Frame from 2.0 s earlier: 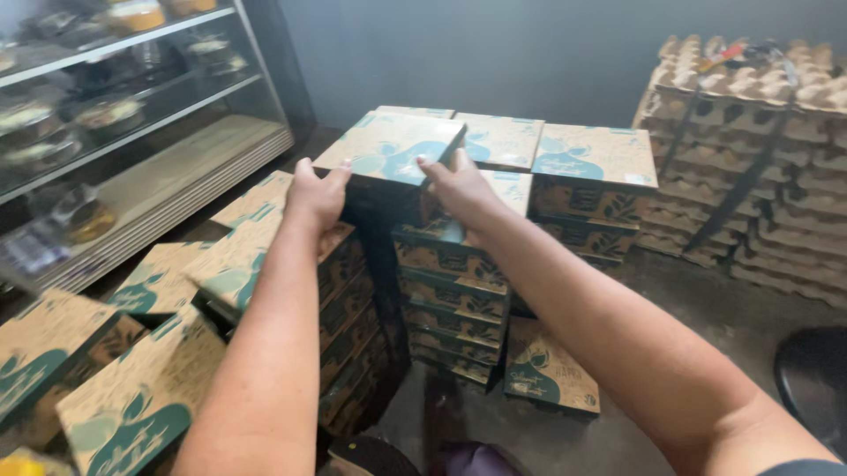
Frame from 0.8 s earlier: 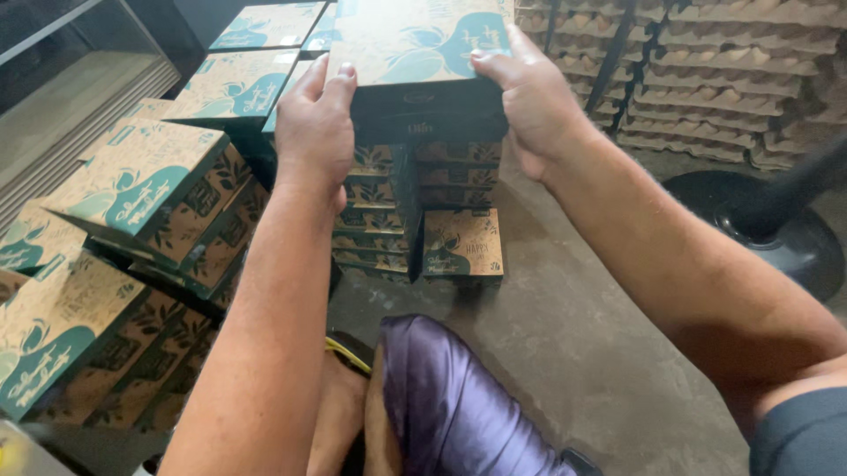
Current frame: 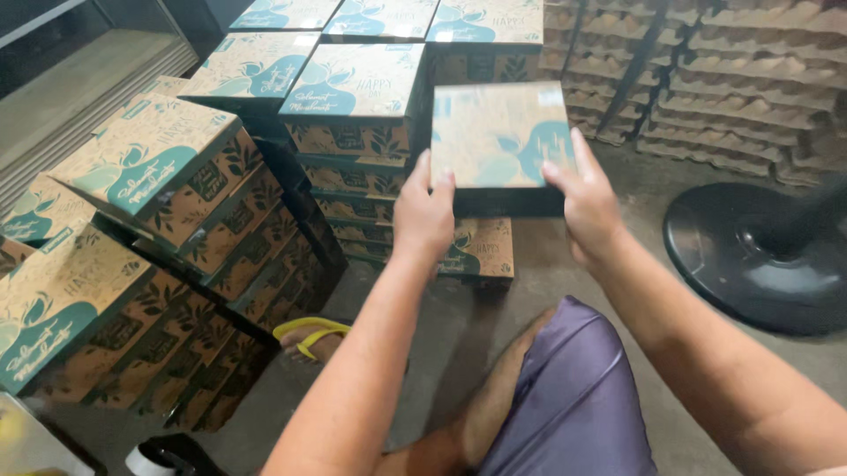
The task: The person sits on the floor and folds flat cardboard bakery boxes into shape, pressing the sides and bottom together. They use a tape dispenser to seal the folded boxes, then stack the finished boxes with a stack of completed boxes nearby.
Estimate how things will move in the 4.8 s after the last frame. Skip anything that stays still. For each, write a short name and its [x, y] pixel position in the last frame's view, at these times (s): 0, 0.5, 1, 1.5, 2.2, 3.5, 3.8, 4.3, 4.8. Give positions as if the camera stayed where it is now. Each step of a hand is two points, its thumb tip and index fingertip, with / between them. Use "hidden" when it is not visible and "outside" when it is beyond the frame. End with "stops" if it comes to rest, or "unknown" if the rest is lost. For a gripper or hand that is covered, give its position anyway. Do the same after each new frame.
brown and teal bakery box: [500, 145] [480, 189] [462, 193] [471, 223] stops
brown and teal bakery box: [355, 95] [355, 95] [355, 95] [355, 95] [415, 106] [487, 207] stops
brown and teal bakery box: [487, 29] [487, 29] [487, 29] [487, 29] [487, 29] [487, 29] [487, 29] [484, 29] [486, 55]
left hand: [446, 169]/[434, 148] [452, 209]/[435, 193] [437, 214]/[421, 201] [315, 104]/[305, 100] [357, 120]/[338, 126] [465, 216]/[432, 193] [467, 148]/[439, 122] [482, 19]/[431, 7] [476, 51]/[444, 40]
right hand: [550, 165]/[566, 128] [503, 199]/[518, 176] [486, 196]/[513, 169] [411, 77]/[437, 54] [457, 102]/[457, 76] [525, 188]/[538, 173] [547, 91]/[563, 79] outside [545, 28]/[526, 22]

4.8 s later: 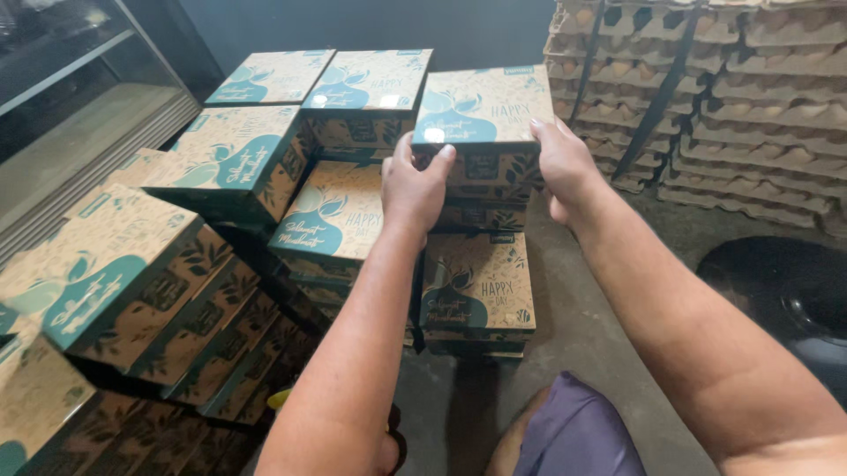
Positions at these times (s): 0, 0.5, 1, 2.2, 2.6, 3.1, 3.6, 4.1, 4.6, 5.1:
brown and teal bakery box: [483, 119] [474, 245] [463, 267] [410, 253] [410, 253] [410, 253] [410, 253] [410, 253] [410, 253] hidden
brown and teal bakery box: [228, 159] [228, 159] [228, 159] [228, 159] [217, 145] [210, 143] [312, 138] [478, 232] [467, 227] [467, 227]
left hand: [451, 151]/[416, 132] [425, 348]/[379, 298] [426, 353]/[377, 301] [117, 157]/[79, 132] [146, 132]/[126, 144] [120, 136]/[93, 159] [189, 178]/[172, 191] [434, 302]/[398, 229] [399, 278]/[394, 220] [359, 174]/[318, 129]
right hand: [537, 121]/[516, 110] [536, 308]/[516, 263] [502, 294]/[501, 266] [236, 155]/[298, 114] [208, 137]/[257, 124] [168, 141]/[194, 118] [292, 169]/[346, 118] [500, 265]/[508, 228] [482, 171]/[522, 137] [374, 71]/[391, 95]

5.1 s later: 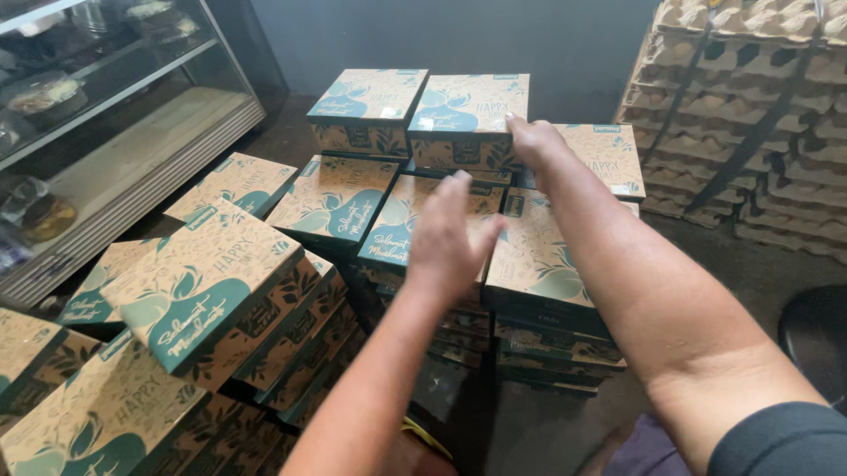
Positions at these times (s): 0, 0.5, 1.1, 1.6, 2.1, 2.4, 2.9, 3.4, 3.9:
brown and teal bakery box: [468, 115] [474, 116] [607, 145] [615, 153] stops
brown and teal bakery box: [205, 291] [205, 291] [205, 291] [205, 291] [205, 291] [205, 291] [272, 282] [562, 253] [597, 227]
left hand: [505, 219]/[464, 170] [458, 130]/[441, 124] [591, 188]/[523, 153] [558, 205]/[496, 164] [356, 234]/[280, 183] [198, 294]/[114, 266] [192, 368]/[193, 328] [500, 312]/[480, 256] [572, 240]/[533, 210]
right hand: [506, 111]/[509, 132] [525, 113]/[518, 112] [681, 155]/[649, 148] [687, 155]/[715, 137] [465, 175]/[489, 141] [343, 225]/[373, 187] [300, 310]/[322, 272] [655, 345]/[685, 301] [655, 296]/[696, 257]

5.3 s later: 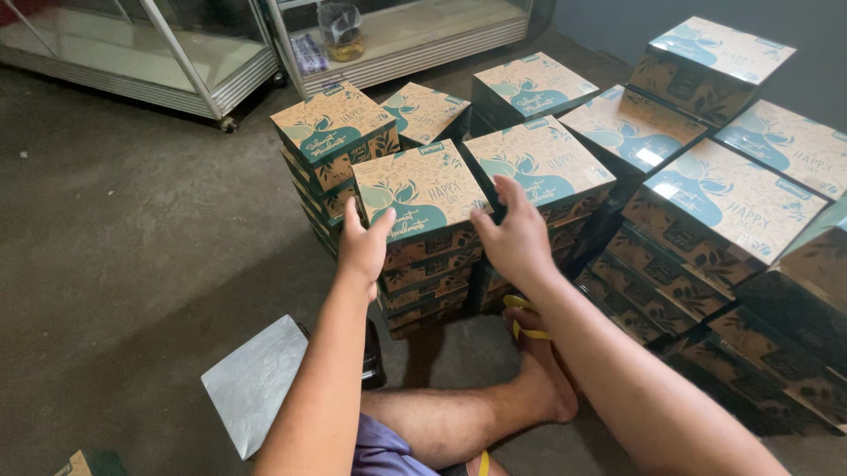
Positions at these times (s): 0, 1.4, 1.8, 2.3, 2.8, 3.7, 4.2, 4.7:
brown and teal bakery box: [421, 201] [750, 174] [774, 184] [774, 184] hidden hidden hidden hidden
left hand: [389, 211]/[356, 197] [722, 124]/[700, 125] [662, 159]/[627, 140] [408, 229]/[378, 207] [272, 378]/[236, 344] outside [177, 442]/[139, 429] [274, 384]/[230, 384]
right hand: [472, 210]/[500, 174] [759, 247]/[812, 207] [773, 230]/[826, 181] [574, 242]/[596, 189] [487, 326]/[503, 262] [413, 389]/[419, 322] [350, 352]/[363, 304] [356, 347]/[369, 296]

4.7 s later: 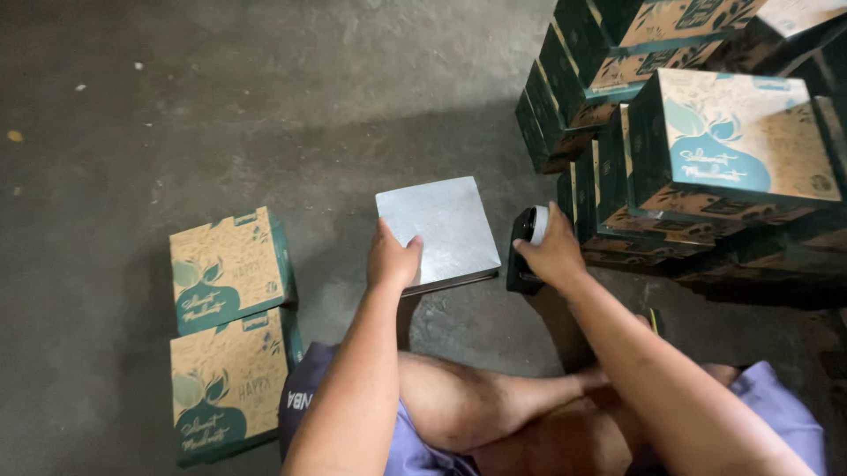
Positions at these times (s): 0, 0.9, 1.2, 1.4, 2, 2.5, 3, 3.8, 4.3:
square metal tin: [438, 234] [445, 249] [456, 264] [456, 262] [460, 316] stops
black tape dispenser: [528, 249] [553, 274] [564, 294] stops
brown and teal bakery box: [232, 386] [232, 386] [232, 386] [232, 386] [232, 386] [269, 371] [280, 355] [330, 272] [434, 248]
left hand: [421, 235]/[378, 214] [417, 267]/[384, 231] [427, 281]/[389, 248] [427, 282]/[388, 251] [314, 265]/[279, 235] [230, 360]/[218, 364] [228, 344]/[235, 344] [279, 254]/[285, 249] [397, 242]/[400, 243]
right hand: [515, 241]/[556, 194] [548, 294]/[591, 232] [528, 301]/[557, 248] [479, 301]/[503, 258] [417, 275]/[434, 228] [332, 320]/[347, 284] [308, 341]/[306, 317] [379, 278]/[394, 229] [474, 255]/[476, 236]

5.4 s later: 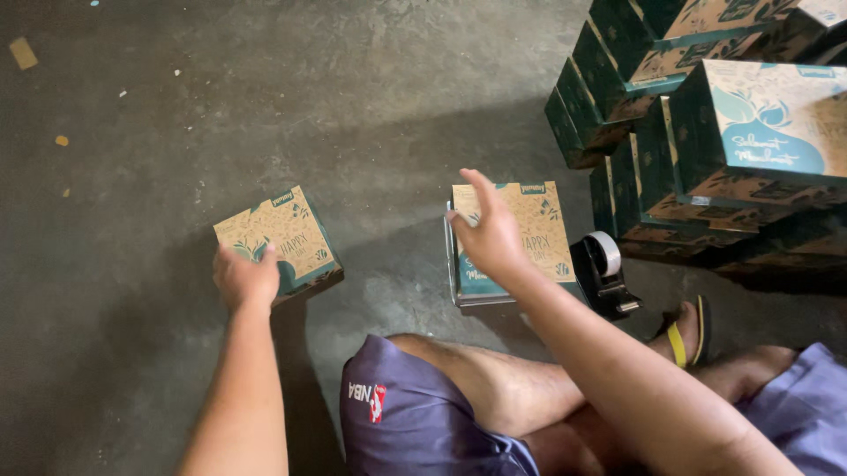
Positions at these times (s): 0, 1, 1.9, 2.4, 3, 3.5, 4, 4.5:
brown and teal bakery box: [281, 246] [355, 237] [530, 234] stops
left hand: [275, 240]/[225, 239] [348, 265]/[331, 242] [444, 244]/[478, 247] [442, 239]/[459, 245] [482, 306]/[461, 262] [513, 435]/[470, 326] [667, 219]/[588, 156] [829, 173]/[695, 97]
right hand: [449, 215]/[465, 171] [402, 264]/[413, 226] [600, 269]/[576, 254] [597, 278]/[575, 266] [665, 318]/[690, 271] [749, 366]/[763, 298] [689, 290]/[735, 220] outside

